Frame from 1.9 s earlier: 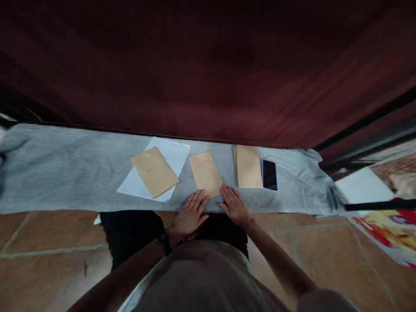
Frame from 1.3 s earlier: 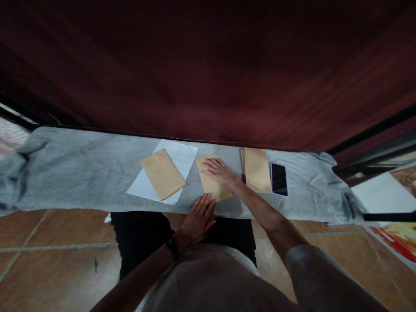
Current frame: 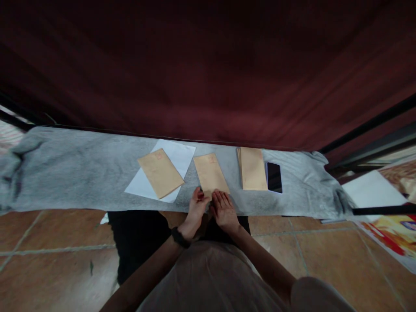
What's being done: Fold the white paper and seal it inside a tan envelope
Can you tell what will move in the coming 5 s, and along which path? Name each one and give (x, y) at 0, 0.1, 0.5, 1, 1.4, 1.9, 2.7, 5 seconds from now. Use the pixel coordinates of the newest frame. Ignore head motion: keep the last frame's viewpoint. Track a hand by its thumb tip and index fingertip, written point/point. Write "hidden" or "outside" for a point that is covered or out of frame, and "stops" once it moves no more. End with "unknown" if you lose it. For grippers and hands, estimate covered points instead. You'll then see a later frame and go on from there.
tan envelope: (211, 176) (212, 176) (221, 164) (216, 177) (215, 178) (215, 176) (214, 177) (253, 170)
left hand: (209, 198)/(205, 187) (211, 197)/(209, 189) (209, 185)/(213, 180) (212, 171)/(210, 162) (222, 172)/(223, 163) (227, 195)/(233, 186) (220, 219)/(225, 203) (157, 179)/(151, 178)
right hand: (211, 208)/(210, 194) (212, 207)/(211, 193) (231, 186)/(227, 181) (224, 195)/(222, 199) (226, 198)/(220, 201) (223, 200)/(221, 207) (233, 193)/(233, 189) (182, 174)/(182, 177)

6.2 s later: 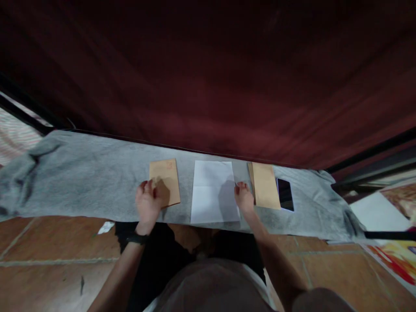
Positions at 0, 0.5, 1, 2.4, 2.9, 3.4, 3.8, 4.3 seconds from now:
white paper sheet: (214, 192) (216, 189) (216, 191) (215, 192) (212, 172) (222, 169) (213, 199) (213, 201)
left hand: (160, 188)/(158, 180) (209, 203)/(206, 190) (201, 204)/(197, 191) (198, 173)/(197, 170) (203, 155)/(200, 157) (193, 176)/(197, 175) (187, 215)/(201, 207) (185, 221)/(202, 217)
right hand: (234, 189)/(233, 186) (217, 202)/(220, 190) (231, 205)/(236, 192) (230, 174)/(230, 172) (231, 163)/(229, 162) (246, 176)/(245, 173) (233, 219)/(226, 206) (235, 229)/(223, 216)

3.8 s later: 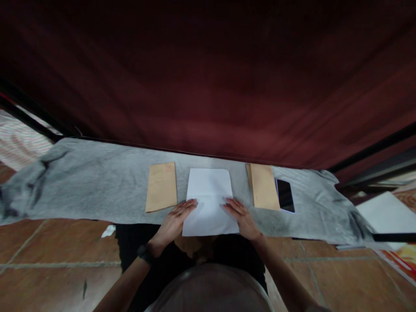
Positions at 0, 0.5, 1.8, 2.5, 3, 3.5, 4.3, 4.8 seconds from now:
white paper sheet: (210, 200) (210, 203) (210, 201) (212, 196) (213, 188) stops
left hand: (185, 217)/(198, 209) (183, 223)/(200, 218) (195, 229)/(203, 213) (192, 212)/(193, 210) (194, 192)/(193, 197) (193, 189)/(192, 190) (215, 195)/(214, 183) (205, 192)/(200, 181)
right hand: (231, 221)/(223, 208) (234, 231)/(221, 218) (232, 232)/(221, 218) (232, 214)/(228, 211) (233, 189)/(231, 194) (230, 183)/(231, 182) (213, 196)/(213, 184) (226, 190)/(229, 180)

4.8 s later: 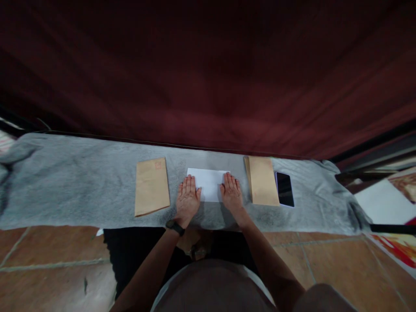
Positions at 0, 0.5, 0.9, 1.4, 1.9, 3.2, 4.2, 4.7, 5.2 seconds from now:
white paper sheet: (209, 185) (209, 185) (208, 185) (207, 184) (207, 185) (209, 190) (213, 196) (215, 203) (215, 193)
left hand: (200, 190)/(194, 178) (199, 190)/(193, 178) (206, 187)/(200, 175) (210, 183)/(204, 171) (200, 186)/(196, 174) (201, 212)/(202, 198) (203, 220)/(215, 210) (193, 215)/(204, 209) (198, 201)/(199, 193)
right hand: (223, 187)/(226, 176) (206, 183)/(208, 173) (219, 181)/(222, 171) (219, 181)/(222, 171) (207, 185)/(210, 174) (219, 177)/(219, 176) (235, 216)/(225, 206) (234, 214)/(226, 210) (231, 200)/(228, 202)

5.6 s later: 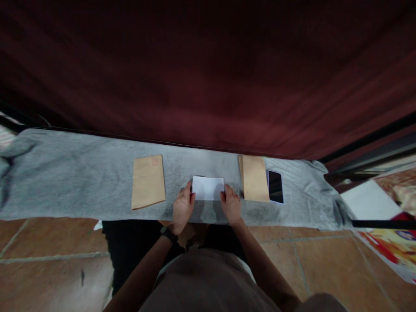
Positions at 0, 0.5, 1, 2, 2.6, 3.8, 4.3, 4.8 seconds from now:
white paper sheet: (208, 188) (208, 188) (208, 188) (208, 189) (207, 190) (208, 189) (214, 179) (203, 189)
left hand: (193, 194)/(191, 183) (205, 194)/(207, 183) (206, 197)/(209, 182) (199, 195)/(196, 183) (208, 199)/(209, 186) (197, 193)/(192, 183) (196, 180)/(193, 174) (193, 186)/(191, 169)
right hand: (224, 193)/(223, 187) (209, 199)/(208, 187) (207, 189)/(205, 181) (204, 203)/(204, 190) (214, 206)/(215, 192) (210, 202)/(214, 188) (220, 186)/(213, 179) (225, 195)/(224, 186)

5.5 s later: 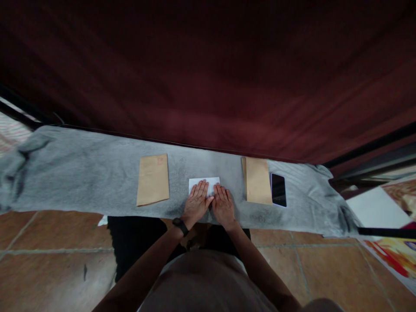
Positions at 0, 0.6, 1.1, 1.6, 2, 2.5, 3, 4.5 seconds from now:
tan envelope: (153, 179) (153, 179) (153, 179) (153, 179) (153, 179) (153, 179) hidden (177, 177)
white paper sheet: (204, 189) (204, 190) (204, 189) (208, 191) (210, 186) (211, 194) (212, 193) (217, 189)
left hand: (211, 198)/(208, 185) (199, 195)/(196, 182) (194, 195)/(190, 182) (200, 190)/(194, 181) (200, 189)/(196, 182) (171, 190)/(172, 186) unknown
right hand: (215, 199)/(215, 187) (206, 192)/(207, 180) (218, 192)/(220, 180) (207, 204)/(207, 190) (217, 189)/(213, 185) (223, 197)/(224, 196) (224, 200)/(226, 199) (225, 201)/(222, 200)

